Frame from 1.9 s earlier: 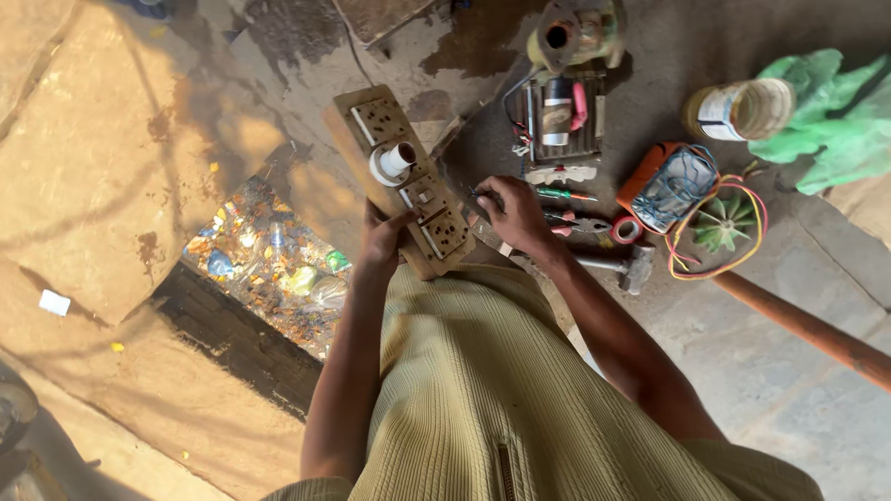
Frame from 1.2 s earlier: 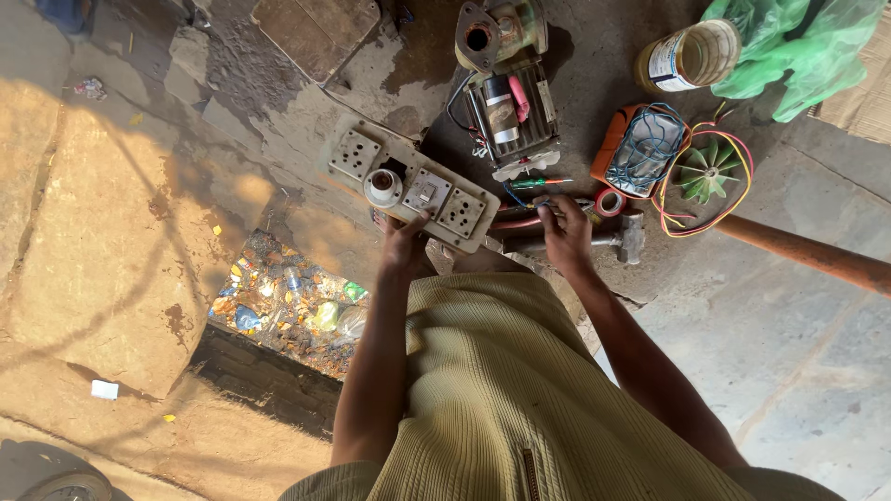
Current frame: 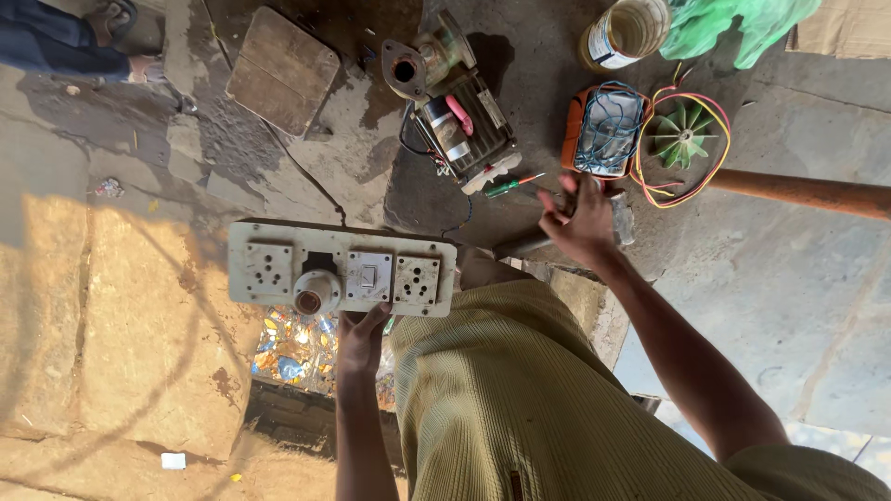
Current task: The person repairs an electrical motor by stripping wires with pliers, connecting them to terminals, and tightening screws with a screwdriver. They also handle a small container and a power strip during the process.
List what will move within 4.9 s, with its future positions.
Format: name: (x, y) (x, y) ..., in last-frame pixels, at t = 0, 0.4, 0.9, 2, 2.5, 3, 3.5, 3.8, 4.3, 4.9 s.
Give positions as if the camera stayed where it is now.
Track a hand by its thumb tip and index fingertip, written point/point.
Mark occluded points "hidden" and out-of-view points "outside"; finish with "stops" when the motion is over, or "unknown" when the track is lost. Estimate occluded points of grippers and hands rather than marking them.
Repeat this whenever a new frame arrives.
white power strip board with bulb holder: (343, 271) (213, 159) hidden (719, 49) stops
red-handled pliers: (564, 203) (664, 244) (714, 356) (751, 263) (548, 258) (500, 249) (513, 248) (539, 210) (526, 205) (525, 219)
short black wire piece: hidden hidden hidden hidden hidden hidden (477, 210) (509, 213) (492, 214) (491, 205)
left hand: (388, 306)/(374, 278) (340, 235)/(278, 150) unknown
right hand: (551, 203)/(566, 186) (646, 204)/(660, 199) (704, 313)/(714, 319) (712, 251)/(726, 227) (676, 237)/(564, 237) (519, 279)/(525, 277) (518, 274)/(521, 267) (522, 206)/(536, 206) (509, 209)/(514, 205) (522, 232)/(523, 218)

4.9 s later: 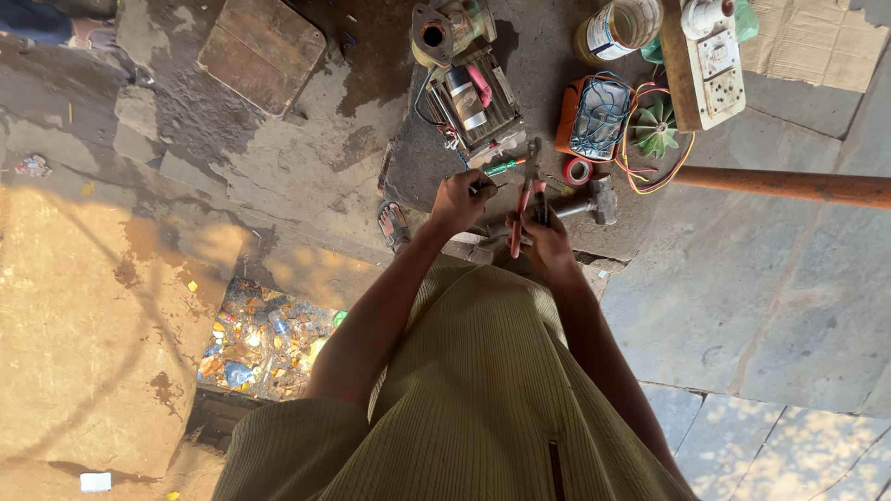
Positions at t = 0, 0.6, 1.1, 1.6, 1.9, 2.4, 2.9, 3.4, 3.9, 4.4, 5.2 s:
red-handled pliers: (530, 198) (527, 182) (523, 171) (517, 181) (516, 184) (545, 196) (550, 183) (520, 177) stops
short black wire piece: (493, 186) (501, 200) (486, 204) (479, 195) (484, 199) (508, 197) (500, 203) (502, 202) (503, 206) (506, 205) (492, 206)
left hand: (494, 189)/(494, 188) (492, 204)/(502, 194) (477, 197)/(482, 190) (472, 182)/(474, 181) (482, 192)/(484, 177) (489, 207)/(496, 204) (487, 211)/(489, 206) (485, 209)/(491, 201) (497, 207)/(501, 203) (501, 207)/(501, 203) (488, 200)/(487, 201)
right hand: (522, 212)/(521, 201) (510, 202)/(518, 202) (496, 204)/(512, 199) (492, 202)/(501, 197) (498, 207)/(502, 203) (527, 207)/(530, 207) (526, 200)/(543, 203) (515, 203)/(518, 185) (513, 205)/(509, 203) (513, 209)/(514, 199) (499, 209)/(495, 212)

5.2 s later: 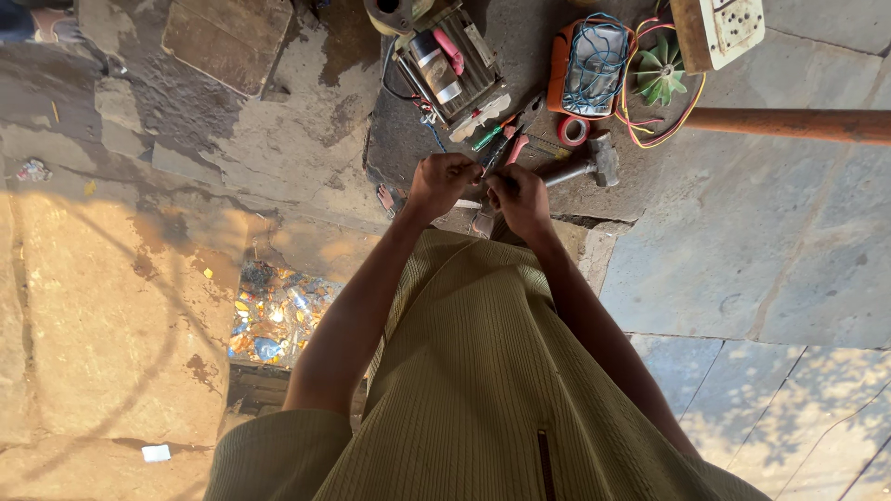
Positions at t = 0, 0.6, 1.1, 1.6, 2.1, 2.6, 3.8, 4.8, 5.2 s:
short black wire piece: (483, 175) (419, 170) (361, 149) (446, 172) (477, 169) (461, 160) (419, 175) hidden hidden
twisted blue motor wire: (439, 136) (428, 146) (397, 143) (440, 137) (426, 137) (426, 137) (444, 150) (449, 156) (451, 155)
left hand: (478, 169)/(477, 170) (410, 141)/(410, 139) (360, 107)/(367, 112) (443, 152)/(448, 150) (469, 176)/(465, 179) (456, 155)/(458, 154) (408, 135)/(412, 134) (438, 213)/(458, 197) (449, 189)/(452, 181)
right hand: (491, 177)/(487, 181) (435, 184)/(428, 190) (417, 217)/(414, 222) (446, 192)/(443, 202) (488, 168)/(493, 175) (469, 157)/(466, 165) (428, 182)/(425, 192) (474, 193)/(455, 197) (468, 204)/(456, 205)

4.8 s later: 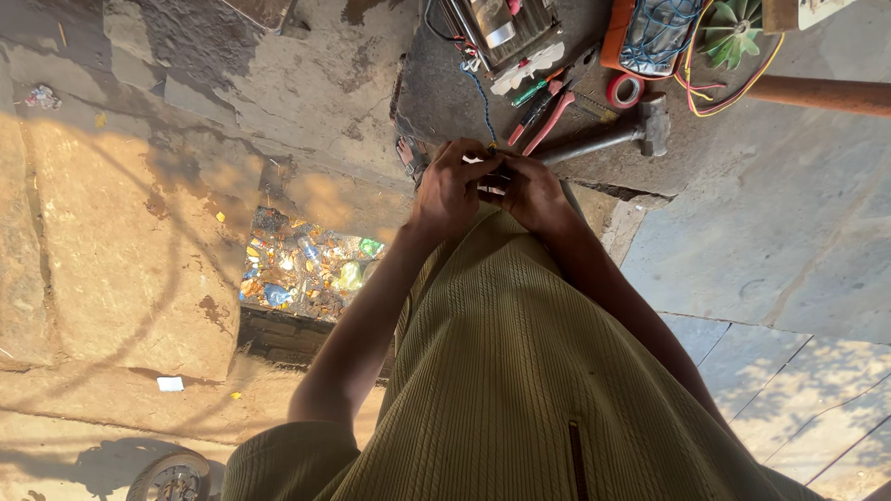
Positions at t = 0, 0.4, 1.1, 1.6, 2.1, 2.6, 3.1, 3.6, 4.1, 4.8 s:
left hand: (469, 175)/(494, 159) (483, 148)/(486, 139) (472, 143)/(477, 139) (487, 151)/(487, 154) (479, 136)/(485, 151) (486, 139)/(492, 155) (375, 156)/(378, 150) (487, 134)/(481, 156) (500, 147)/(510, 153) (468, 182)/(463, 164)
right hand: (510, 155)/(487, 158) (500, 166)/(487, 166) (497, 153)/(490, 165) (503, 159)/(497, 171) (499, 157)/(493, 155) (496, 163)/(491, 173) (512, 161)/(498, 171) (508, 167)/(494, 173) (505, 164)/(494, 164) (482, 170)/(474, 175)

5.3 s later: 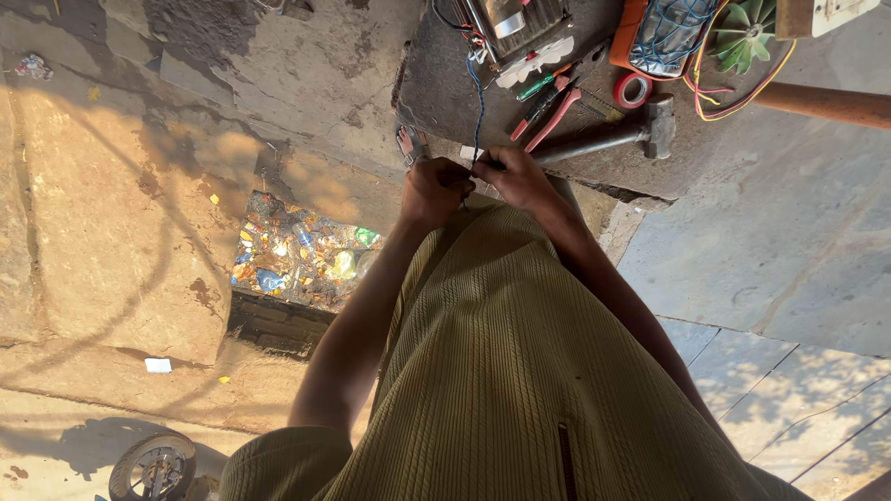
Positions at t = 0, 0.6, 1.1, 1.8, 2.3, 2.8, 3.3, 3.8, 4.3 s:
twisted blue motor wire: (480, 110) (472, 94) (470, 113) (452, 106) (460, 106) (473, 114) (477, 108) (479, 106) (470, 110)
left hand: (469, 184)/(465, 175) (451, 174)/(448, 167) (451, 178)/(440, 164) (403, 158)/(412, 154) (418, 164)/(424, 162) (450, 172)/(457, 165) (469, 184)/(467, 180) (462, 184)/(461, 177) (453, 185)/(454, 183)
right hand: (473, 166)/(475, 172) (453, 131)/(457, 132) (458, 164)/(454, 170) (583, 155)/(591, 157) (519, 91)/(571, 77) (540, 99)/(557, 101) (473, 174)/(466, 175) (470, 168)/(465, 169) (461, 174)/(460, 170)

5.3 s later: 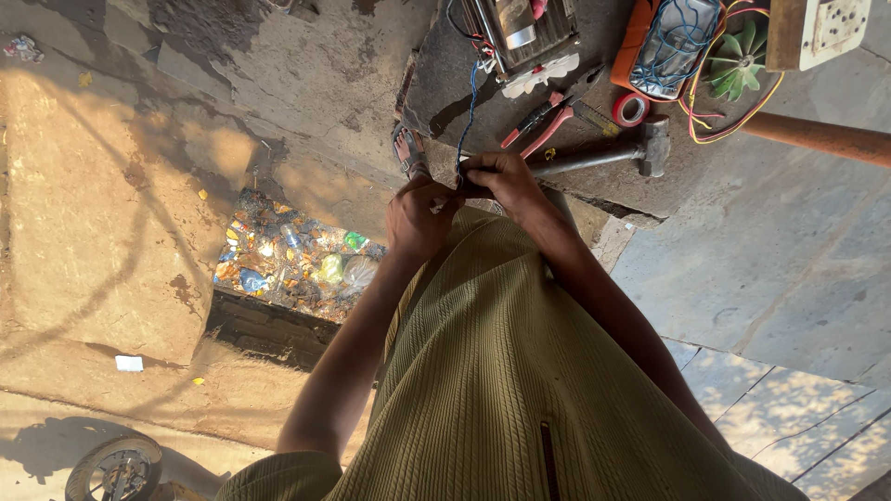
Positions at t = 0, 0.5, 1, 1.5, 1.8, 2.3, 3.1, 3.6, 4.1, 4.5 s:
red electrical tape roll: (631, 109) (631, 109) (625, 101) (524, 172) (514, 167) (514, 164) (502, 176) (502, 179) (496, 166) (453, 163)
twisted blue motor wire: (469, 117) (471, 114) (470, 110) (492, 113) (494, 112) (490, 108) (484, 109) (491, 108) (463, 117) (471, 112)
left hand: (461, 199)/(455, 195) (459, 164)/(461, 162) (452, 165)/(469, 162) (516, 172)/(507, 147) (520, 189)/(522, 146) (503, 180)/(507, 147) (486, 170)/(484, 164) (491, 175)/(485, 169) (420, 152)/(430, 131) (443, 158)/(451, 141)
right hand: (464, 173)/(457, 168) (470, 168)/(467, 168) (606, 90)/(623, 90) (527, 194)/(523, 174) (518, 189)/(505, 169) (507, 174)/(503, 174) (503, 188)/(507, 187) (498, 192)/(506, 194) (496, 170)/(497, 179) (456, 164)/(454, 169)

